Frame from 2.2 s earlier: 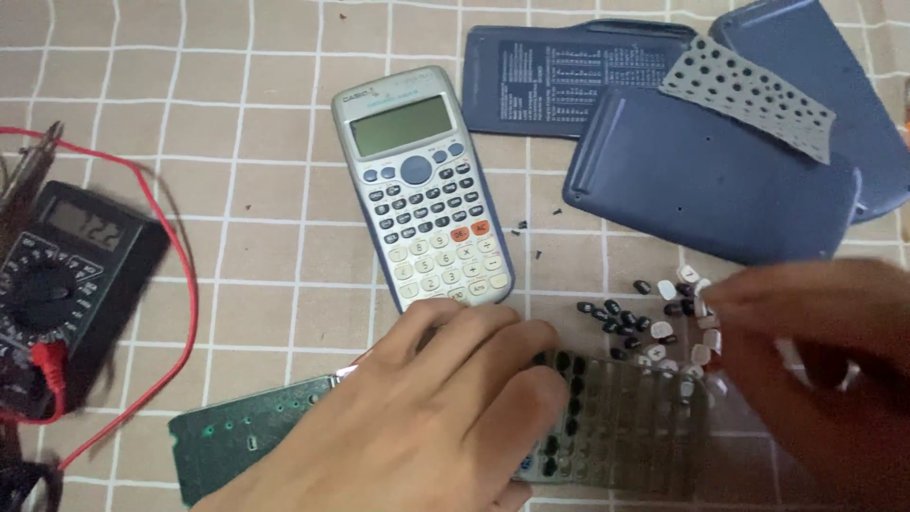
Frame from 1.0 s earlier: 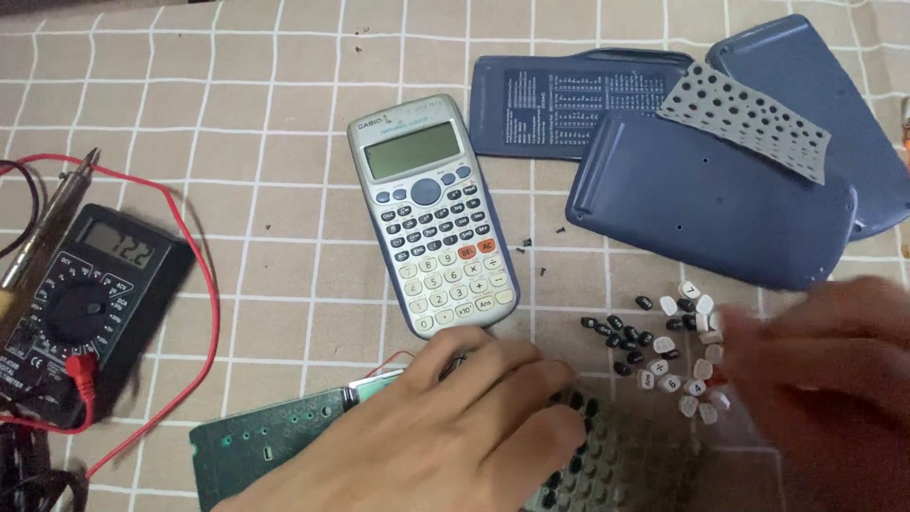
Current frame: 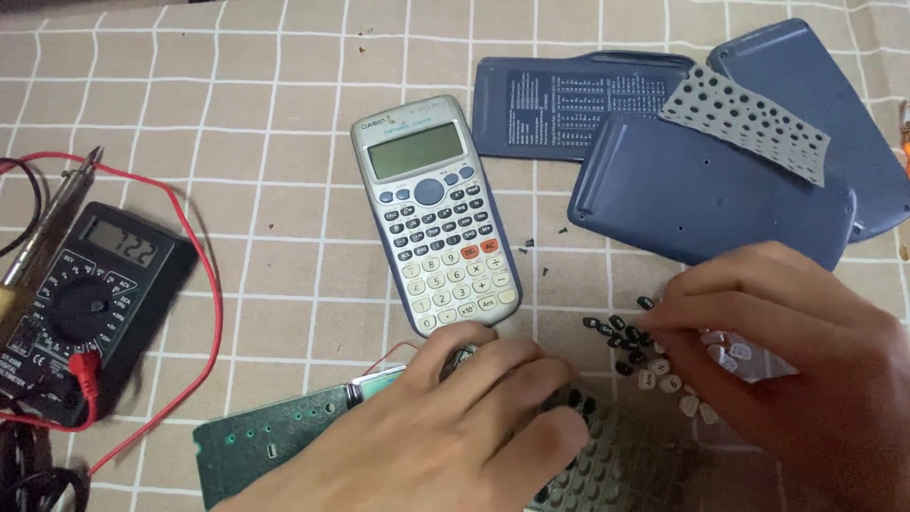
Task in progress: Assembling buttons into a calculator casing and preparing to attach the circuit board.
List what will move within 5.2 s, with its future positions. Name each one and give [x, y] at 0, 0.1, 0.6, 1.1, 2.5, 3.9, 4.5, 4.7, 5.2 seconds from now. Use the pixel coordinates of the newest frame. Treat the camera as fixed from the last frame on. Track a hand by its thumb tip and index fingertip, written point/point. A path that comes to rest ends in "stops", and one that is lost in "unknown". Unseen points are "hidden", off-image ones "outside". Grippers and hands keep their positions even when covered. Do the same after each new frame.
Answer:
grey calculator front casing: [566, 458] [566, 459] [567, 453] [567, 453] [567, 452] [566, 441] stops
left hand: [578, 484]/[558, 430] [576, 483]/[558, 431] [577, 490]/[560, 425] [582, 478]/[562, 430] [588, 507]/[568, 423] [583, 490]/[562, 421] outside/[562, 417] outside/[563, 418] [589, 507]/[562, 417]
right hand: [660, 322]/[642, 320] [653, 328]/[637, 320] [651, 337]/[641, 332] [639, 365]/[616, 346] [658, 330]/[640, 322] [657, 351]/[632, 328] [648, 364]/[622, 338] [645, 369]/[628, 344] [643, 375]/[618, 346]

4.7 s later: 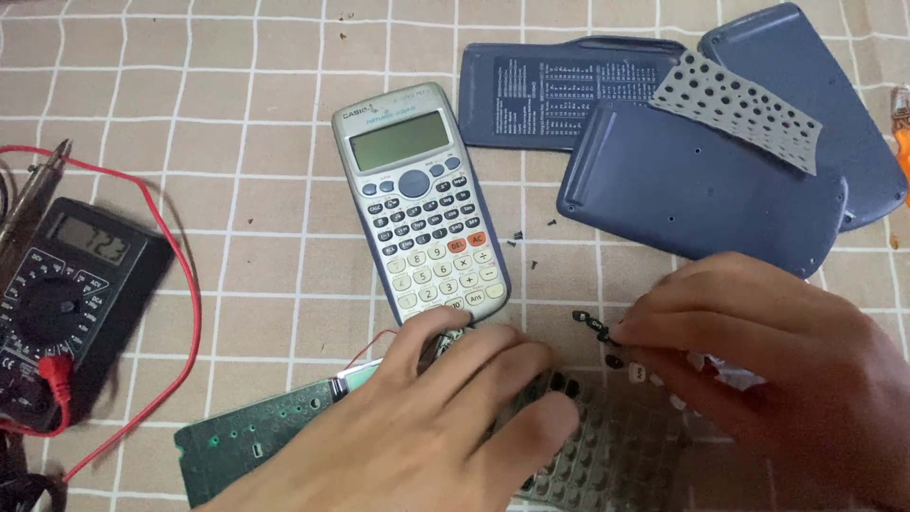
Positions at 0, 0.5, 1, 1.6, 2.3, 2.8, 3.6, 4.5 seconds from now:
grey calculator front casing: [552, 437] [554, 436] [552, 432] [543, 416] [546, 420] [551, 422] [546, 415] [544, 418]
small black calculator button: [613, 340] [607, 337] [580, 350] [550, 365] [548, 372] [560, 379] stops
left hand: outside/[552, 415] [578, 506]/[551, 414] [537, 457]/[543, 405] [520, 464]/[523, 377] [547, 500]/[529, 375] [553, 497]/[533, 391] [535, 498]/[530, 373] [531, 499]/[534, 378]
right hand: [636, 364]/[618, 338] [634, 369]/[608, 340] [616, 429]/[611, 413] outside/[543, 428] [608, 501]/[545, 424] [595, 488]/[559, 419] [593, 499]/[551, 417] [587, 504]/[554, 429]

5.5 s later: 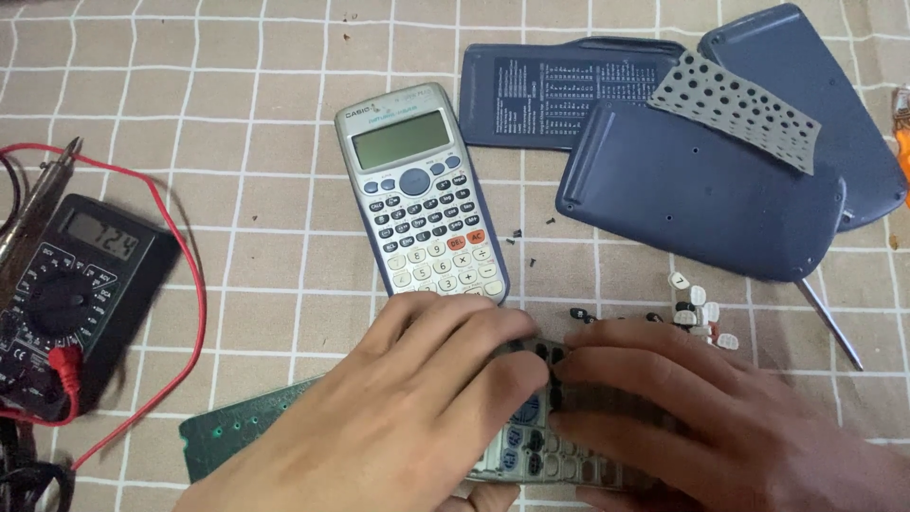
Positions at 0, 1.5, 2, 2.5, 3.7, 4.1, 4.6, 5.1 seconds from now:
grey calculator front casing: [540, 412] [541, 414] [541, 416] [542, 418] [560, 437] [561, 444] [569, 439] [582, 448]
left hand: [529, 479]/[528, 376] [529, 485]/[531, 378] [538, 489]/[533, 370] [538, 493]/[533, 374] [584, 478]/[579, 424] [586, 472]/[583, 419] outside/[569, 419] outside/[598, 406]
right hand: [579, 493]/[547, 422] [581, 498]/[547, 421] [581, 498]/[549, 424] [580, 506]/[552, 425] [578, 462]/[574, 444] [576, 499]/[556, 445] [580, 418]/[569, 356] [596, 435]/[576, 366]

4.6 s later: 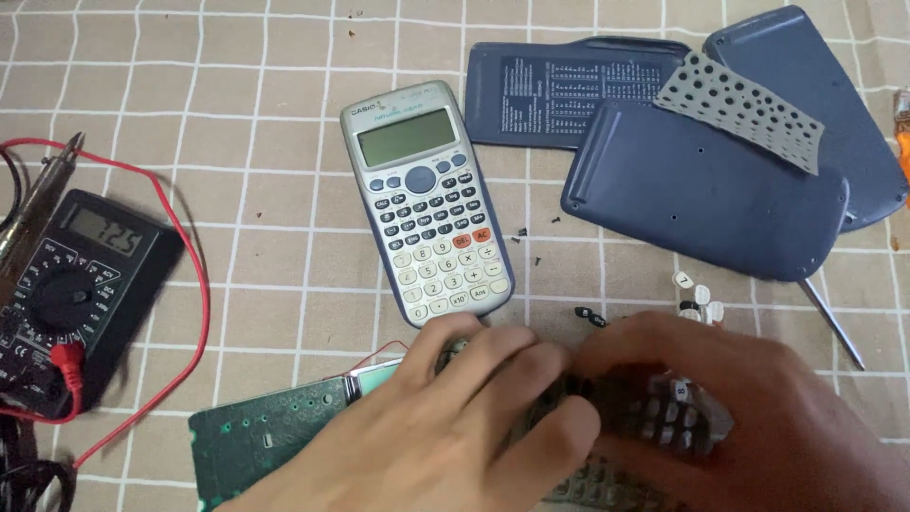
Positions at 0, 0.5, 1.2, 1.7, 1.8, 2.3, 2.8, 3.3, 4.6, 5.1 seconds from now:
grey calculator front casing: [572, 438] [584, 447] [588, 462] [585, 467] [583, 467] [576, 461] [574, 462] [573, 459] [578, 418] [580, 412]
left hand: [588, 511]/[573, 418] outside/[602, 405] [574, 410]/[567, 429] [563, 396]/[549, 440] [560, 396]/[545, 442] [566, 400]/[561, 395] [569, 402]/[562, 395] [550, 389]/[549, 401] outside/[569, 501] [619, 502]/outside
right hand: [582, 417]/[571, 356] [598, 434]/[578, 366] [610, 454]/[580, 388] [603, 452]/[577, 391] [592, 450]/[567, 388] [589, 455]/[566, 392] [588, 450]/[559, 387] [595, 446]/[562, 377] [616, 420]/[597, 329] [623, 412]/[602, 328]

